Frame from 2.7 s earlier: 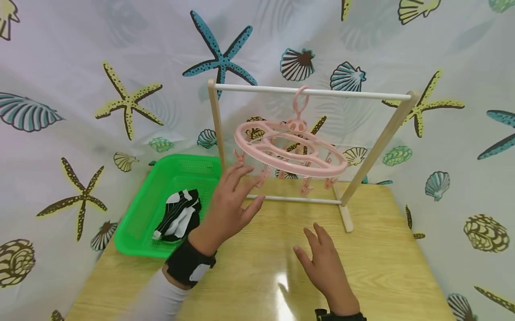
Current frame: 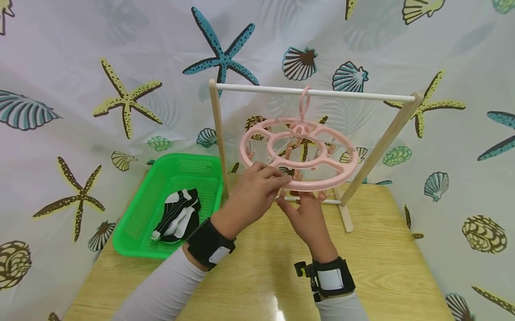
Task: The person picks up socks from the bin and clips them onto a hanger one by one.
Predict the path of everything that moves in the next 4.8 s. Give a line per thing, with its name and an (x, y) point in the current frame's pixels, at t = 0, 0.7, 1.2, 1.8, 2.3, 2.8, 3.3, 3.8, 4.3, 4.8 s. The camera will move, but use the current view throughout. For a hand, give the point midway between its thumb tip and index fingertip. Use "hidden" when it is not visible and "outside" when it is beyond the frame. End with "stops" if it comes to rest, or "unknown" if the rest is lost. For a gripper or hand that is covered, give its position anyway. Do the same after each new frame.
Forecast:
black and white striped sock: (172, 214) (172, 214) (172, 214) (180, 205) (183, 200) (185, 202) (187, 203) (186, 203) (188, 205) (191, 208)
left hand: (287, 182) (287, 184) (273, 176) (199, 179) (187, 201) (188, 206) (189, 200) (188, 198) (191, 190) (197, 189)
right hand: (283, 187) (281, 193) (281, 196) (284, 197) stops

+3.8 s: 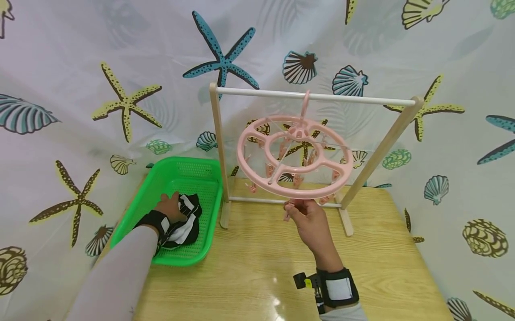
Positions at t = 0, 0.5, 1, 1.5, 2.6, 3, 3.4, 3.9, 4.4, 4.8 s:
black and white striped sock: (185, 207) (188, 209) (190, 212) (193, 217) (266, 243) (275, 246) (285, 244) (283, 238) stops
left hand: (187, 202) (190, 193) (197, 193) (194, 191) (269, 227) (280, 230) (283, 224) (283, 219) (284, 215) (282, 212)

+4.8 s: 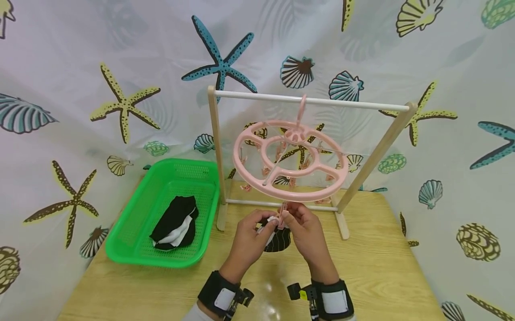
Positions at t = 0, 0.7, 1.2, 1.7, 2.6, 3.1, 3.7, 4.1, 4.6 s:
black and white striped sock: (277, 237) (277, 237) (278, 235) (256, 217) stops
left hand: (278, 214) (278, 188) (274, 190) (270, 190) (269, 188) (267, 189) stops
right hand: (282, 206) (281, 208) (281, 207) (280, 210) (318, 210) (315, 200) (306, 201) (308, 206) (305, 214)

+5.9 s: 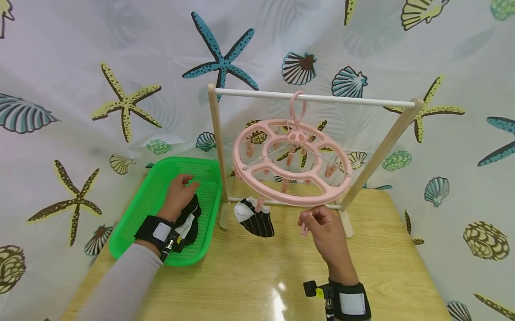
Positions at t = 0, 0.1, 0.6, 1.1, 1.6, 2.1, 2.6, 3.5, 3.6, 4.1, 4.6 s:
black sock: (187, 210) (187, 210) (189, 206) (190, 207) (190, 206) (192, 204) (220, 213) (287, 257) (291, 254) (290, 250) (290, 256)
left hand: (200, 178) (196, 182) (186, 202) (188, 200) (187, 200) (194, 186) (226, 195) (289, 238) (291, 236) (292, 228) (293, 229)

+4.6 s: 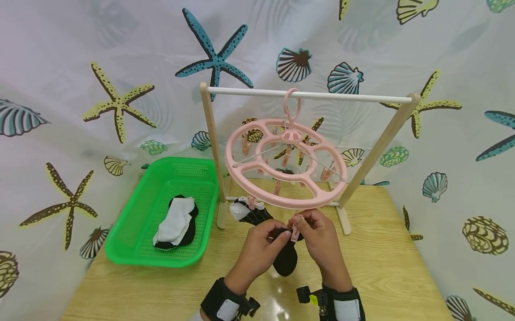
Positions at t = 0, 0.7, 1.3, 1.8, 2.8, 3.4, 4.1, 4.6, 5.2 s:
black sock: (286, 256) (280, 254) (280, 251) (284, 250) (290, 239) (282, 236) stops
left hand: (291, 228) (286, 226) (272, 200) (273, 198) (276, 201) (272, 200) (264, 196) (260, 193) (255, 188)
right hand: (294, 216) (291, 219) (291, 219) (292, 217) (298, 212) (303, 212) (329, 217) (335, 201) (317, 197)

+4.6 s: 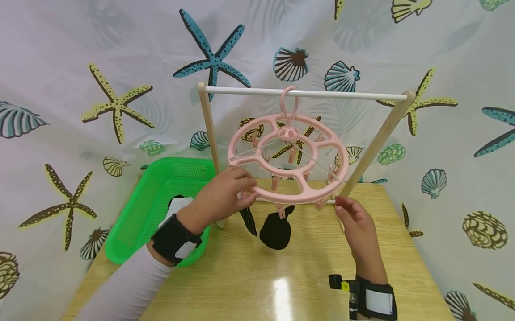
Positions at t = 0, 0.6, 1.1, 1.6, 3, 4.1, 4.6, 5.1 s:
white sock: (176, 209) (176, 209) (176, 209) (176, 209) (176, 209) (179, 220) stops
left hand: (258, 191) (254, 186) (251, 183) (249, 182) (192, 187) (182, 202) (187, 197) (193, 194)
right hand: (333, 199) (315, 195) (311, 194) (310, 202) (308, 207) stops

